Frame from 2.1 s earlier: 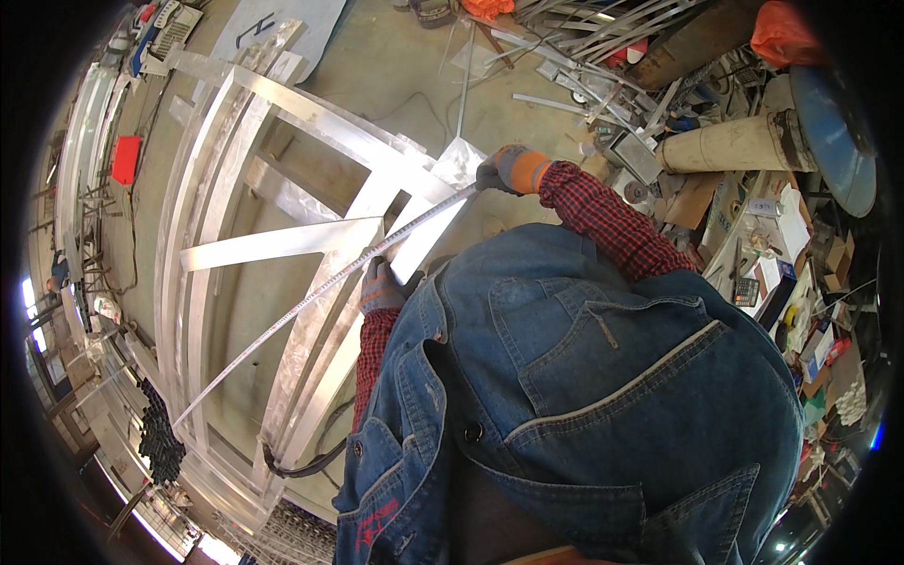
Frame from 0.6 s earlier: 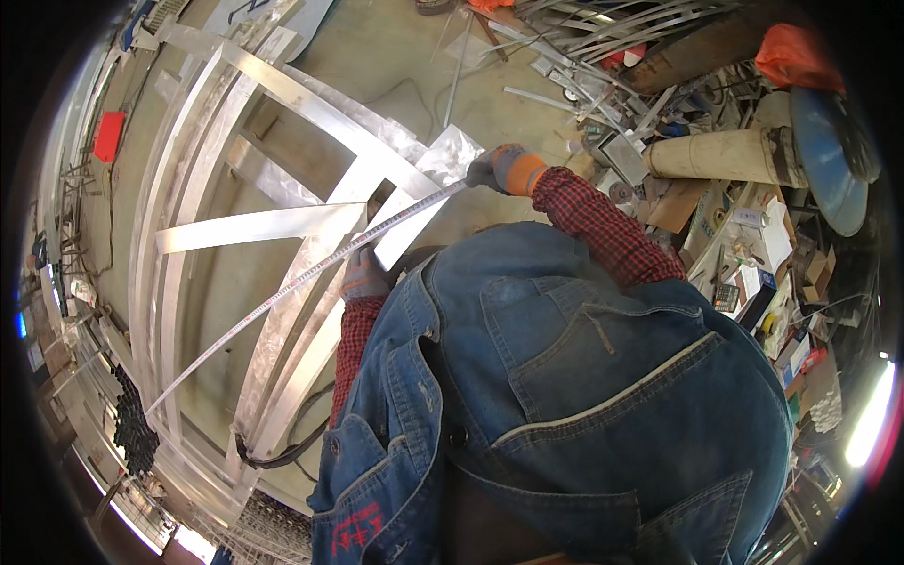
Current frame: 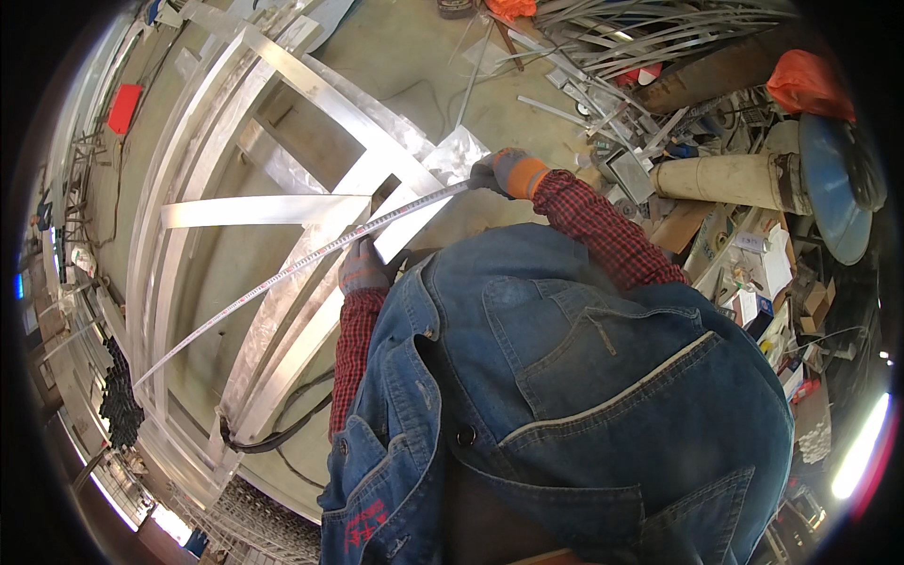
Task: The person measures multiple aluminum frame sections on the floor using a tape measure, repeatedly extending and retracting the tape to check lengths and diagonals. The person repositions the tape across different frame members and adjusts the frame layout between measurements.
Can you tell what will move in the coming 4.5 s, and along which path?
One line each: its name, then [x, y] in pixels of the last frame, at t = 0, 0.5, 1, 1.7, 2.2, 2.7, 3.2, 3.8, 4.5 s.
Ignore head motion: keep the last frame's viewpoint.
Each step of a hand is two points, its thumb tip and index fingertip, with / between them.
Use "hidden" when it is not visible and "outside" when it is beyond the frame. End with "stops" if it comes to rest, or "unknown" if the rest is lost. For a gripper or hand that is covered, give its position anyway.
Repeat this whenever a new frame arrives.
left hand: [405, 255]/[369, 240] [405, 254]/[369, 238] [405, 255]/[367, 237] [394, 261]/[365, 245] [394, 260]/[363, 239] [378, 259]/[364, 248] [384, 258]/[364, 248] [394, 259]/[363, 251] [391, 259]/[363, 250]

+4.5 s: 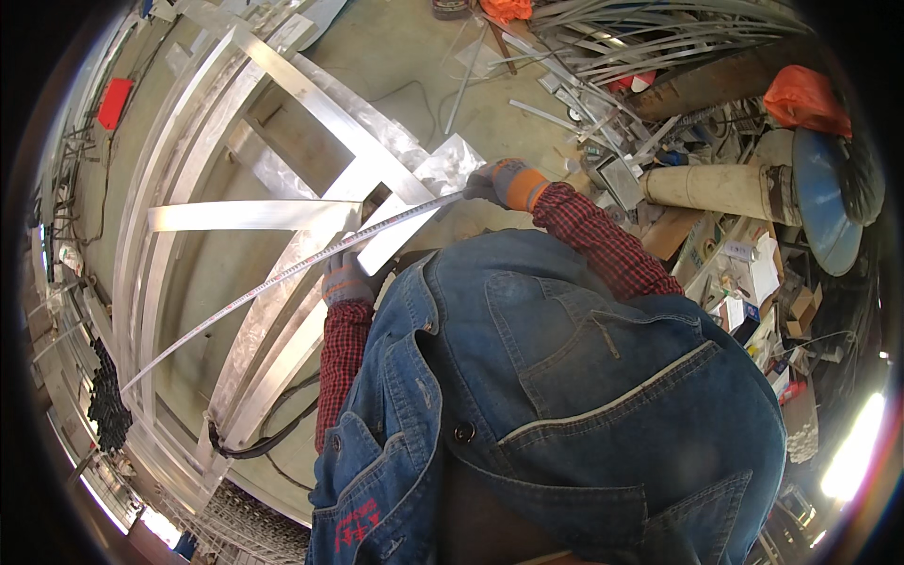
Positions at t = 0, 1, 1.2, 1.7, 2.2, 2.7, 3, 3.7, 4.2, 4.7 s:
tape measure: [297, 267] [269, 250] [256, 218] [248, 211] [234, 225] [222, 217] [203, 212] [176, 176] [172, 167] [163, 159]
left hand: [381, 267]/[353, 257] [418, 250]/[365, 245] [437, 202]/[382, 221] [430, 186]/[393, 213] [435, 190]/[402, 216] [391, 131]/[358, 173] [337, 77]/[312, 119] [286, 95]/[292, 125] [287, 97]/[296, 121] [282, 92]/[287, 113]
right hand: [468, 194]/[473, 192] [455, 161]/[463, 158] [434, 113]/[438, 117] [391, 86]/[395, 94] [340, 58]/[353, 62] [331, 36]/[328, 46] [300, 43]/[311, 50] [263, 22]/[271, 29] outside/[270, 4] [248, 1]/[251, 2]

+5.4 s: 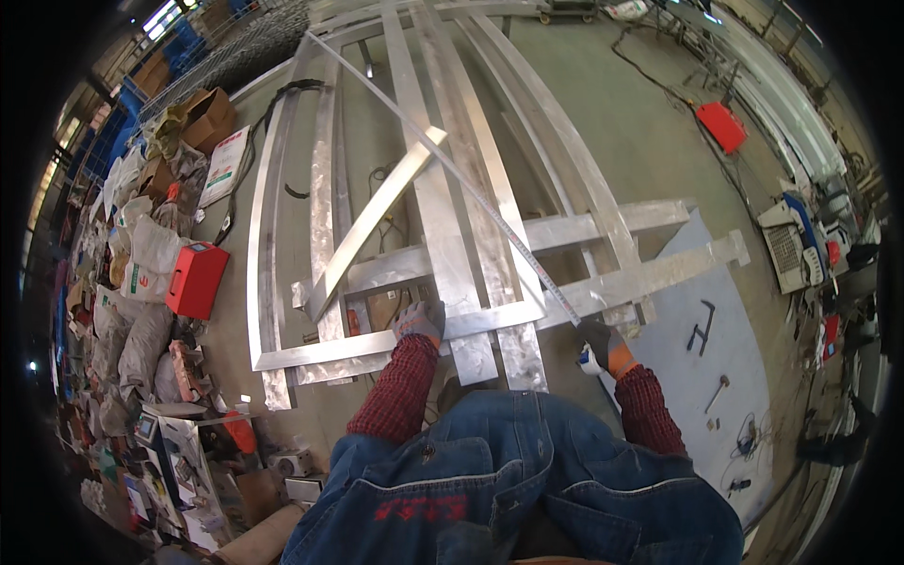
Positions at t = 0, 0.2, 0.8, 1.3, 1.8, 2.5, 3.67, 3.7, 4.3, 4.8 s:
tape measure: [473, 191] [476, 211] [481, 216] [481, 219] [480, 217] [476, 213] [477, 214] [477, 214] [478, 219] [462, 203]
right hand: [581, 339]/[579, 334] [577, 344]/[573, 343] [565, 341]/[562, 347] [562, 342]/[560, 349] [562, 341]/[559, 349] [564, 342]/[560, 348] [563, 342]/[561, 348] [563, 342]/[561, 348] [565, 344]/[562, 348] [539, 363]/[530, 355]

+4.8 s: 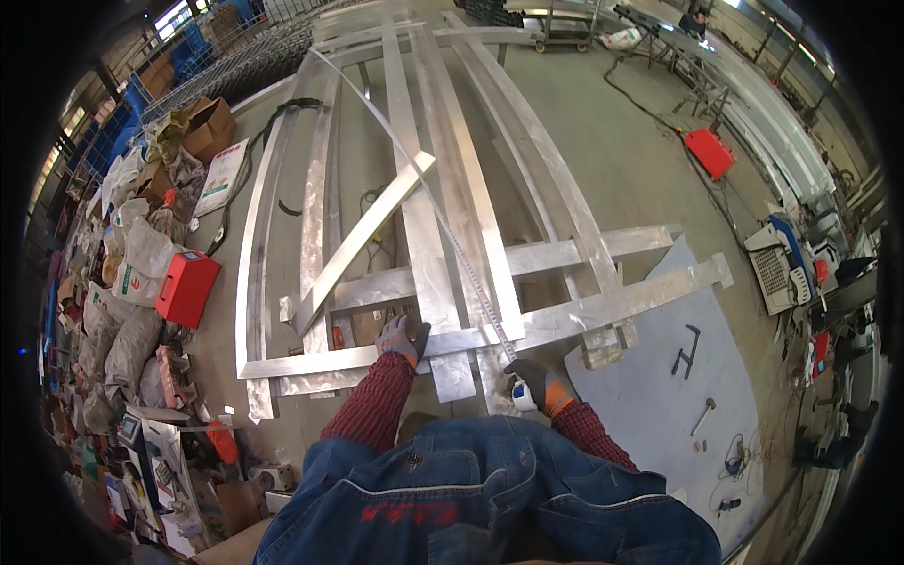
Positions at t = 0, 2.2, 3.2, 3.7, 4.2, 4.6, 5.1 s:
tape measure: [445, 226] [245, 367] [251, 428] [228, 374] [250, 280] [282, 243] [298, 212]
left hand: [424, 331]/[405, 315] [259, 484]/[261, 480] [260, 525]/[266, 525] [260, 517]/[264, 515] [260, 498]/[262, 494] [257, 446]/[259, 439] [262, 357]/[268, 363]
right hand: [516, 382]/[507, 374] [247, 352]/[248, 352] [267, 433]/[270, 435] [231, 403]/[235, 407] [253, 242]/[253, 245] [305, 194]/[305, 199] [295, 237]/[299, 235]

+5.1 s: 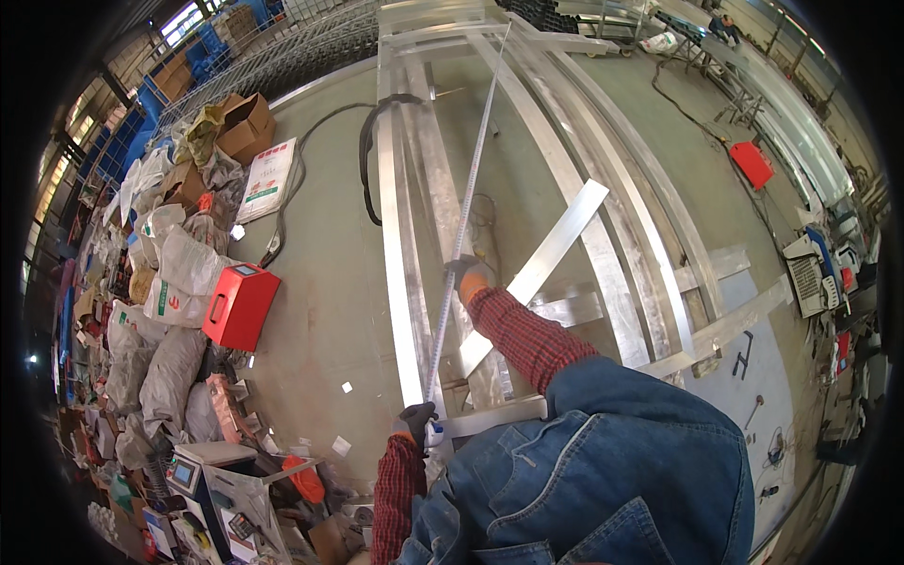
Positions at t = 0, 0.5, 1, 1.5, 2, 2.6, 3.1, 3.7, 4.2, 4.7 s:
tape measure: [462, 233] [458, 232] [458, 233] [456, 236] [453, 240] [448, 241] [449, 243] [445, 281] [444, 296] [442, 301]
left hand: [431, 407]/[432, 411] [413, 434]/[418, 438] [413, 431]/[417, 438] [415, 433]/[419, 440] [405, 435]/[410, 443] [399, 437]/[402, 443] [402, 446]/[406, 451] [417, 438]/[419, 442] [422, 436]/[424, 436] [421, 434]/[422, 433]
right hand: [448, 260]/[450, 258] [446, 256]/[446, 255] [448, 260]/[448, 258] [449, 271]/[450, 268] [448, 275]/[447, 273] [437, 270]/[431, 272] [441, 291]/[443, 289] [448, 414]/[446, 393] [454, 437]/[439, 407] [445, 432]/[441, 398]

